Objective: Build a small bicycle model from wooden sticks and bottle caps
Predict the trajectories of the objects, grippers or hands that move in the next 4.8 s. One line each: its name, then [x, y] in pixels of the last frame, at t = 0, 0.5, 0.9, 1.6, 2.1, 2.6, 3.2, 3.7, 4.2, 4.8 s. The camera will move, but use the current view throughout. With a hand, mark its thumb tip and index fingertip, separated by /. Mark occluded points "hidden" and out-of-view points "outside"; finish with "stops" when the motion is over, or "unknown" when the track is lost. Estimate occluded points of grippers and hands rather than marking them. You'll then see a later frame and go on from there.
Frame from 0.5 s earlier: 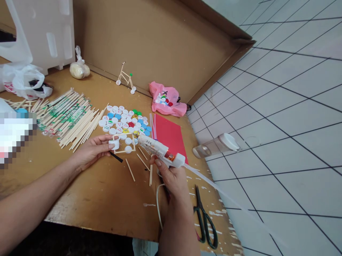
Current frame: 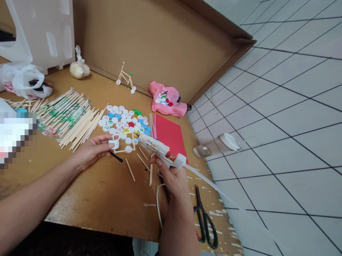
white bottle-cap wheel with wooden stick fork: [114, 144] [113, 142] [108, 136] [109, 136] [109, 137] [110, 137] [113, 146] [113, 148] [114, 149] [114, 150]
short wooden stick crosspiece: [133, 141] [131, 138] [122, 132] [122, 132] [122, 132] [122, 132] [122, 134] [120, 136] stops
white hot glue gun with orange trigger: [158, 147] [156, 150] [154, 151] [154, 150] [154, 150] [155, 150] [154, 151] [148, 152] stops
left hand: [116, 145]/[116, 137] [115, 142]/[115, 135] [108, 137]/[110, 130] [110, 138]/[112, 130] [111, 138]/[111, 130] [110, 138]/[111, 132] [112, 143]/[119, 143] [111, 145]/[121, 149] [113, 146]/[124, 150] [112, 147]/[123, 153]
right hand: [155, 158]/[151, 159] [155, 159]/[151, 159] [154, 160]/[150, 160] [153, 159]/[150, 160] [153, 159]/[149, 160] [153, 160]/[150, 159] [151, 161]/[147, 162] [144, 163]/[141, 165] [142, 162]/[137, 161] [142, 162]/[138, 161]

